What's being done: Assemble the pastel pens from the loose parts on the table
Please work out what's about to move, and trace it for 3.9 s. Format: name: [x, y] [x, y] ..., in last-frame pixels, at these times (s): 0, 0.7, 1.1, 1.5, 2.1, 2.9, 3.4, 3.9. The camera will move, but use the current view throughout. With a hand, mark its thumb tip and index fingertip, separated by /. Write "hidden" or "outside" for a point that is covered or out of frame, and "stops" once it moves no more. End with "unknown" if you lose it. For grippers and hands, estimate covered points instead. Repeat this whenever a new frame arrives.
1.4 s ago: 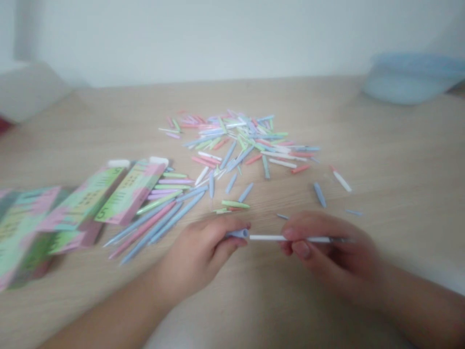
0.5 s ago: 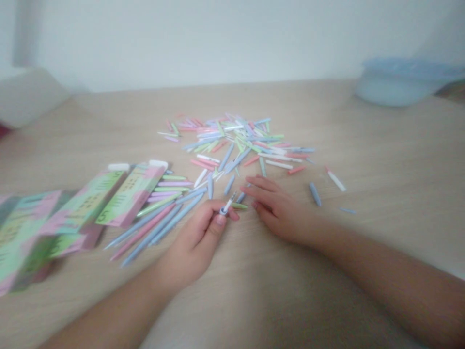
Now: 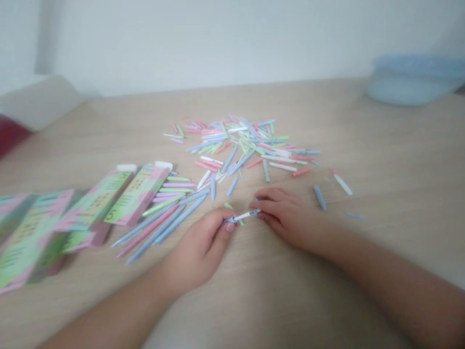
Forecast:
blue pen body: [227, 221] [227, 219] [233, 227] [243, 236] [244, 234] [246, 237] [246, 235] [250, 241]
blue pen tip section: [256, 210] [274, 213] [264, 223] [252, 236] [261, 234] [252, 239] [258, 236] [262, 245]
left hand: [233, 226]/[238, 225] [231, 223]/[238, 217] [235, 232]/[244, 223] [244, 242]/[251, 234] [241, 241]/[249, 236] [242, 243]/[248, 240] [242, 241]/[247, 238] [243, 245]/[249, 240]
right hand: [263, 213]/[250, 209] [275, 219]/[264, 212] [269, 226]/[254, 222] [258, 235]/[256, 242] [271, 235]/[261, 206] [273, 239]/[267, 250] [270, 241]/[258, 239] [263, 248]/[266, 256]

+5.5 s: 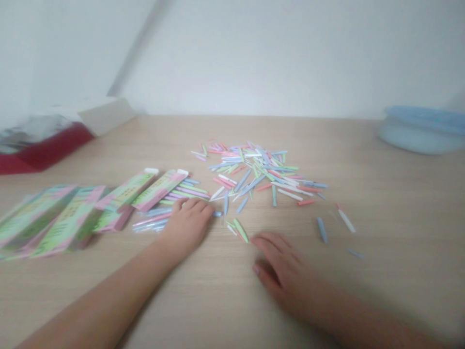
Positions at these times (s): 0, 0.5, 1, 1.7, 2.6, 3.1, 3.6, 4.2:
blue pen body: [216, 214] [221, 236] [220, 244] [219, 242] [217, 235] stops
left hand: [209, 216]/[215, 214] [226, 239]/[224, 235] [232, 249]/[216, 249] [227, 243]/[218, 242] [222, 232]/[222, 228] [223, 232]/[226, 222] [223, 232]/[224, 224] [223, 232]/[222, 226]
right hand: [260, 266]/[250, 243] [228, 228]/[222, 214] [221, 200]/[217, 192] [224, 196]/[226, 200] [245, 198]/[249, 198] [261, 255]/[261, 217] [235, 195]/[235, 178] [233, 205]/[228, 205]

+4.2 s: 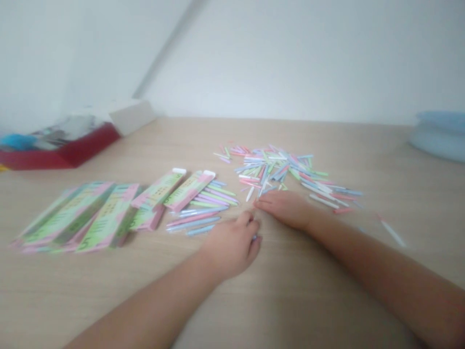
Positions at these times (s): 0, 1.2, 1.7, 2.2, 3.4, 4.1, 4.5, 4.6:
blue pen body: [254, 238] hidden [254, 238] hidden [214, 229] stops
small pink pen plunger: hidden hidden hidden [311, 272] [282, 257] [281, 249] [279, 253] [279, 255]
left hand: [260, 238]/[256, 232] [260, 239]/[257, 234] [259, 240]/[263, 222] [260, 239]/[262, 222] [279, 262]/[287, 258] [267, 257]/[268, 257] [274, 254]/[282, 252] [273, 256]/[278, 253]
right hand: [263, 209]/[256, 209] [238, 207]/[238, 208] [279, 192]/[273, 191] [310, 279]/[311, 288] [282, 253]/[288, 272] [278, 262]/[274, 256] [279, 260]/[271, 235] [279, 264]/[274, 227]

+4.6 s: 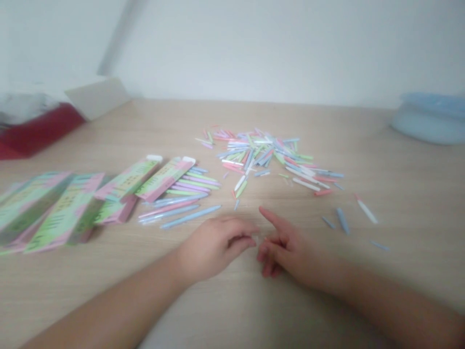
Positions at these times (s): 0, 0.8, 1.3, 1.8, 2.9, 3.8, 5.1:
small pink pen plunger: [257, 239] [257, 247] [261, 254] [261, 255] [263, 262] [262, 254] [264, 246]
left hand: [251, 240]/[257, 237] [254, 250]/[252, 256] [257, 256]/[257, 261] [257, 258]/[257, 264] [259, 262]/[258, 267] [252, 248]/[259, 251] [239, 230]/[237, 232]
right hand: [258, 247]/[256, 212] [255, 258]/[244, 222] [264, 271]/[251, 260] [262, 274]/[249, 260] [262, 284]/[244, 261] [260, 265]/[250, 242] [265, 257]/[266, 252]

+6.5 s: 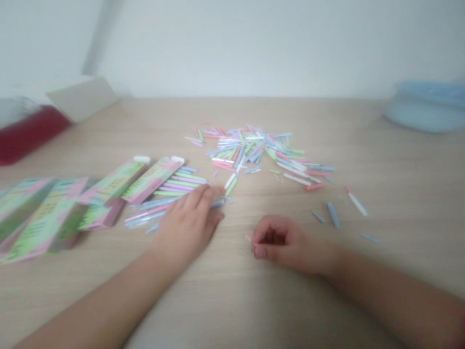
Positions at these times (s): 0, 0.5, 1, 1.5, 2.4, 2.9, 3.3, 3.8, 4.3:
small pink pen plunger: [250, 240] [250, 249] [252, 248] [251, 246] [240, 248] [245, 253] [250, 258] [250, 234] [257, 230]
pink pen barrel section: hidden hidden hidden hidden hidden hidden [251, 206] [246, 214] [247, 214]
pink pen tip section: [315, 187] [315, 187] [315, 187] [315, 187] [317, 187] [332, 202] stops
left hand: [220, 215]/[219, 195] [218, 211]/[219, 193] [228, 166]/[232, 165] [243, 159]/[244, 154] [328, 179]/[318, 177] [313, 155]/[317, 144] [258, 182]/[248, 185] [251, 193]/[242, 200] [250, 193]/[242, 199]
right hand: [255, 254]/[259, 247] [251, 257]/[254, 252] [254, 256]/[254, 251] [251, 263]/[255, 253] [249, 274]/[248, 262] [254, 278]/[251, 269] [254, 270]/[253, 267] [256, 250]/[255, 250] [263, 243]/[263, 244]

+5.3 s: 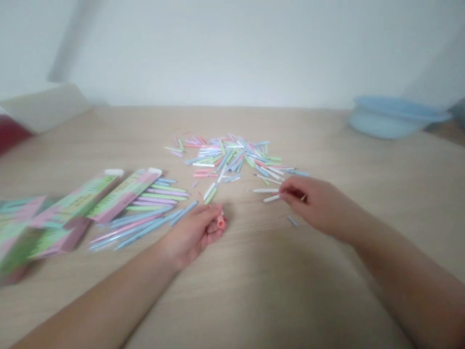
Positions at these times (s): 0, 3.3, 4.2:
pink pen barrel section: [221, 222] [233, 237] [240, 238]
left hand: [226, 209]/[223, 216] [236, 225]/[241, 220] [241, 222]/[243, 221]

